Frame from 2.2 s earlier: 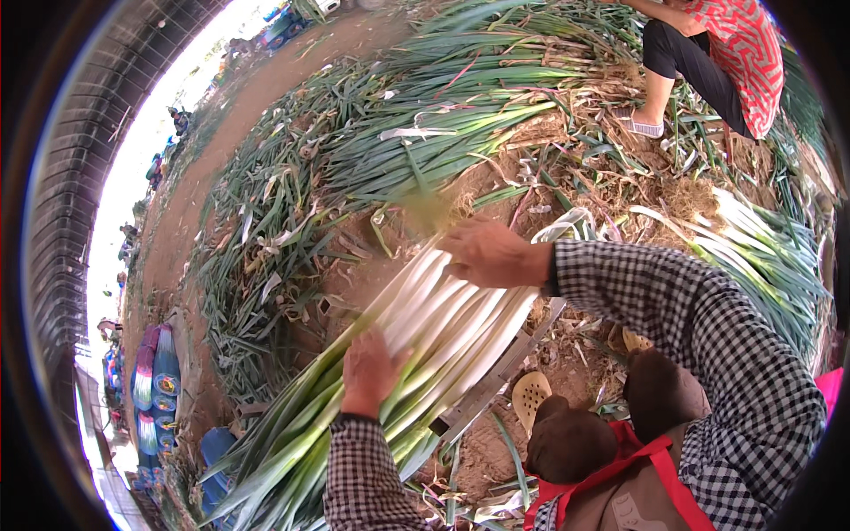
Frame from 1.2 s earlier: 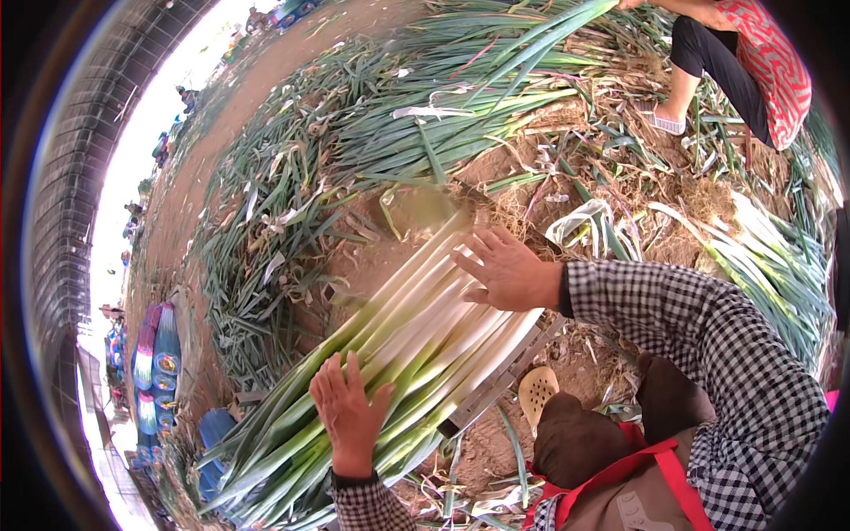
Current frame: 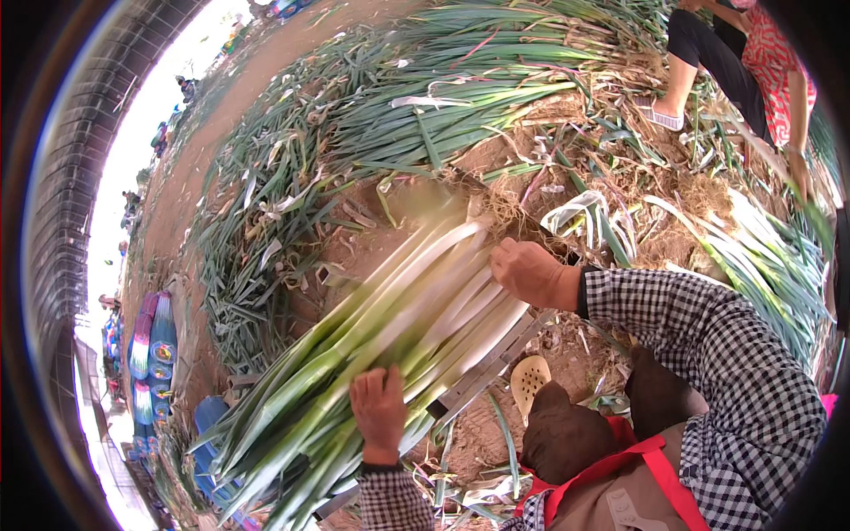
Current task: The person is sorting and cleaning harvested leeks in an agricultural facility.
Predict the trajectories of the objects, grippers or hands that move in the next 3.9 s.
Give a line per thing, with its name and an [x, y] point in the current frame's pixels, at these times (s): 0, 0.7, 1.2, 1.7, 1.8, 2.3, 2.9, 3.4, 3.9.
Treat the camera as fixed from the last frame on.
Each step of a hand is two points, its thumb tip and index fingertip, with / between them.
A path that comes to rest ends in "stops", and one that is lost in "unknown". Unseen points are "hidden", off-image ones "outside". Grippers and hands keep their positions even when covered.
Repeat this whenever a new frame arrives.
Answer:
leek with loose outer skin: [405, 352] [391, 352] [388, 369] [401, 369] [396, 372] [397, 371] [394, 371] [385, 371] [373, 386]
strip of leek skin: hidden hidden hidden hidden hidden hidden hidden [393, 348] [446, 179]
left hand: [396, 381]/[392, 368] [374, 364]/[373, 366] [380, 397]/[368, 384] [382, 389]/[373, 386] [376, 388]/[365, 386] [395, 388]/[378, 386] [388, 390]/[371, 382] [389, 387]/[374, 375] [380, 396]/[364, 383]
right hand: [503, 275]/[509, 271] [426, 320]/[427, 293] [420, 329]/[428, 322] [428, 336]/[433, 326] [428, 337]/[434, 327] [420, 255]/[440, 270] [489, 286]/[463, 244] [404, 340]/[412, 334] [463, 188]/[460, 194]

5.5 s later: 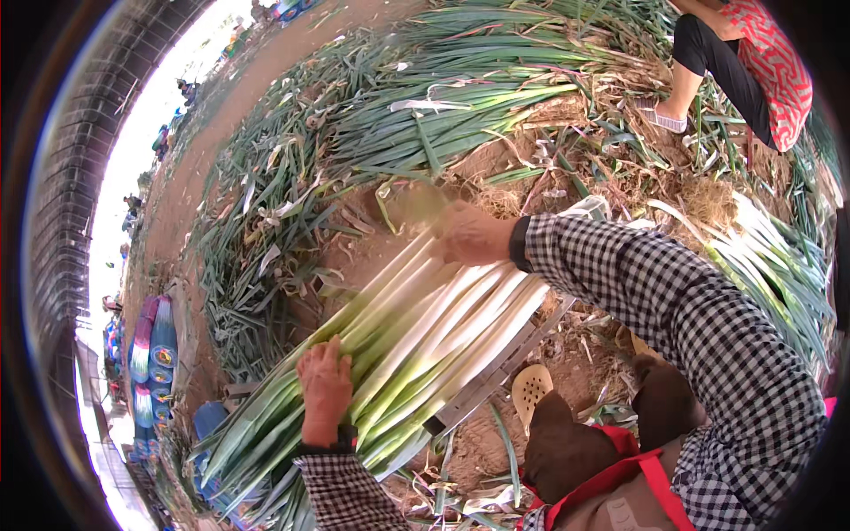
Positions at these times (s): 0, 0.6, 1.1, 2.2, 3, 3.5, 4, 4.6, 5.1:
thick white leek: [356, 332] [360, 315] [358, 294] [359, 319] [343, 333] [356, 342] [356, 342] hidden hidden
left hand: [343, 354]/[330, 331] [350, 344]/[345, 335] [343, 325]/[338, 316] [356, 323]/[348, 316] [335, 366]/[314, 339] [384, 354]/[341, 327] [385, 352]/[342, 326] [369, 367]/[355, 349] [336, 366]/[299, 364]
right hand: [450, 247]/[445, 247] [456, 230]/[462, 224] [437, 210]/[437, 209] [441, 322]/[433, 307] [405, 286]/[414, 278] [470, 277]/[462, 238] [426, 286]/[426, 246] [424, 300]/[424, 264] [709, 339]/[710, 336]

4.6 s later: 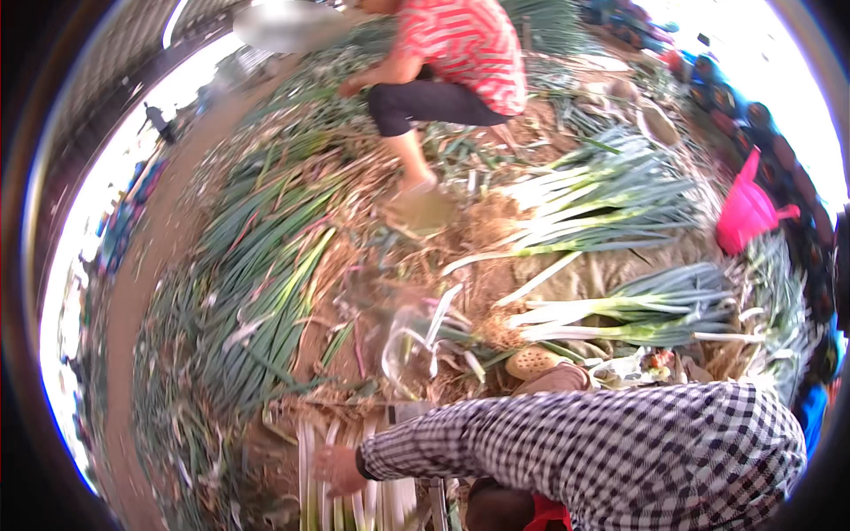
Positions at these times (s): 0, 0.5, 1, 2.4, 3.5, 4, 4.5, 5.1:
bunch of three leeks: [551, 243] [551, 243] [551, 243] [575, 261] [562, 222] [610, 240] [707, 296] hidden
left hand: outside/[335, 530] outside [393, 430]/[371, 434] [452, 417]/[429, 415] [510, 241]/[494, 233] [585, 243]/[549, 210] [638, 299]/[575, 242] unknown
right hand: [334, 477]/[317, 452] [588, 308]/[588, 304] [603, 218]/[599, 206] [554, 262]/[552, 258] [559, 237]/[541, 230] [619, 236]/[567, 239] [750, 368]/[699, 360] unknown

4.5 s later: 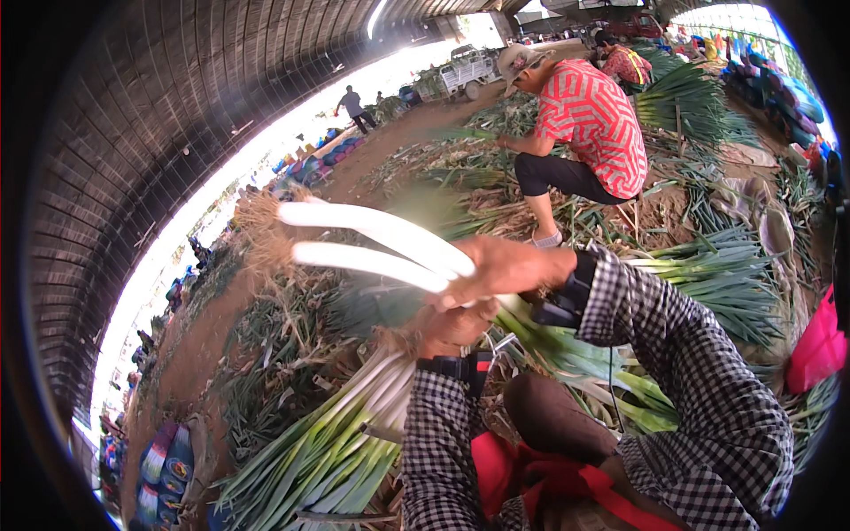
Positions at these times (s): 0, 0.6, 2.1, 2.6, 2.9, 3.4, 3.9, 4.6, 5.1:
bunch of three leeks: [478, 292] [305, 197] [362, 433] [359, 426] [368, 420] stops
thin leek: hidden hidden hidden [349, 412] [348, 412] [296, 378] [720, 257] hidden hidden
left hand: [489, 302]/[487, 275] [346, 212]/[278, 195] [355, 439]/[339, 424] [352, 424]/[342, 415] [339, 420]/[337, 417] [287, 382]/[286, 366] [445, 352]/[442, 339] [493, 331]/[494, 319] [460, 360]/[454, 364]
right hand: [444, 304]/[439, 296] [204, 200]/[221, 145] [411, 386]/[405, 373] [409, 378]/[409, 370] [395, 375]/[396, 370] [347, 362]/[341, 353] [718, 257]/[722, 261] [780, 417]/[780, 423] [639, 336]/[640, 326]

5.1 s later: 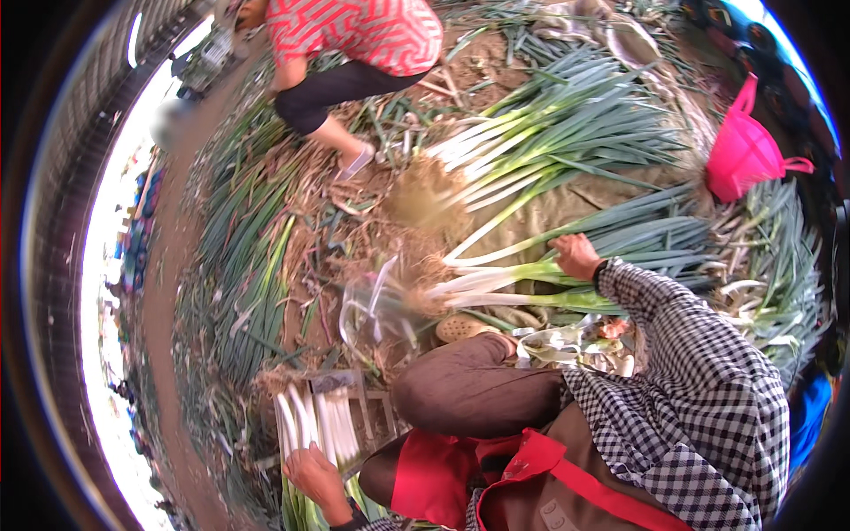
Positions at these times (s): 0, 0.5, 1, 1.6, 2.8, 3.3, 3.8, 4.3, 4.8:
long leek with roots: [558, 269] [454, 221] hidden [305, 510] [321, 483] stops
right hand: [561, 256]/[558, 241] [482, 219]/[478, 210] unknown

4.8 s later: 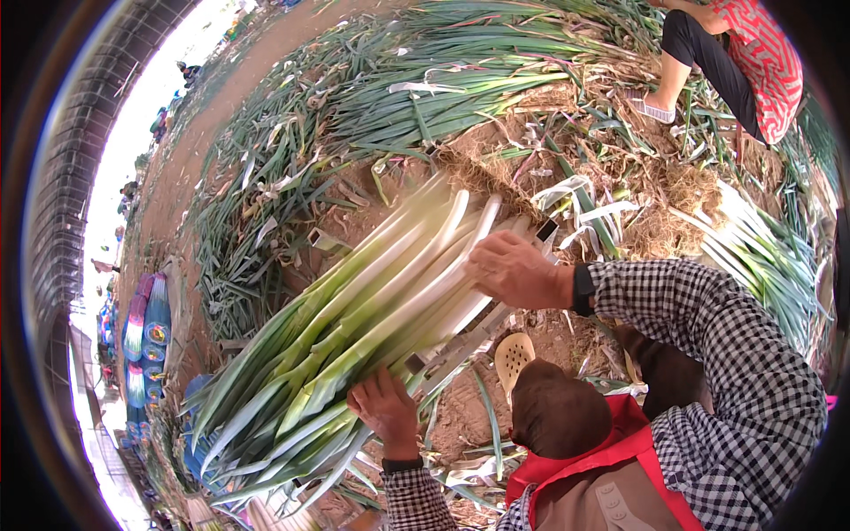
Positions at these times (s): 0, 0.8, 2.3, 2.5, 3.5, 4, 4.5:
long leek with roots: [379, 325] [390, 312] [381, 307] [381, 307] [368, 313] [375, 294] [375, 294]
left hand: [395, 376]/[382, 367] [390, 330]/[377, 312] [394, 352]/[387, 335] [394, 341]/[386, 316] [405, 359]/[393, 322] [403, 320]/[380, 294] [384, 323]/[367, 297]
right hand: [479, 286]/[467, 269] [440, 312]/[436, 304] [506, 248]/[511, 230] [503, 243]/[510, 219] [452, 248]/[448, 241] [474, 221]/[479, 224] [558, 231]/[543, 205]

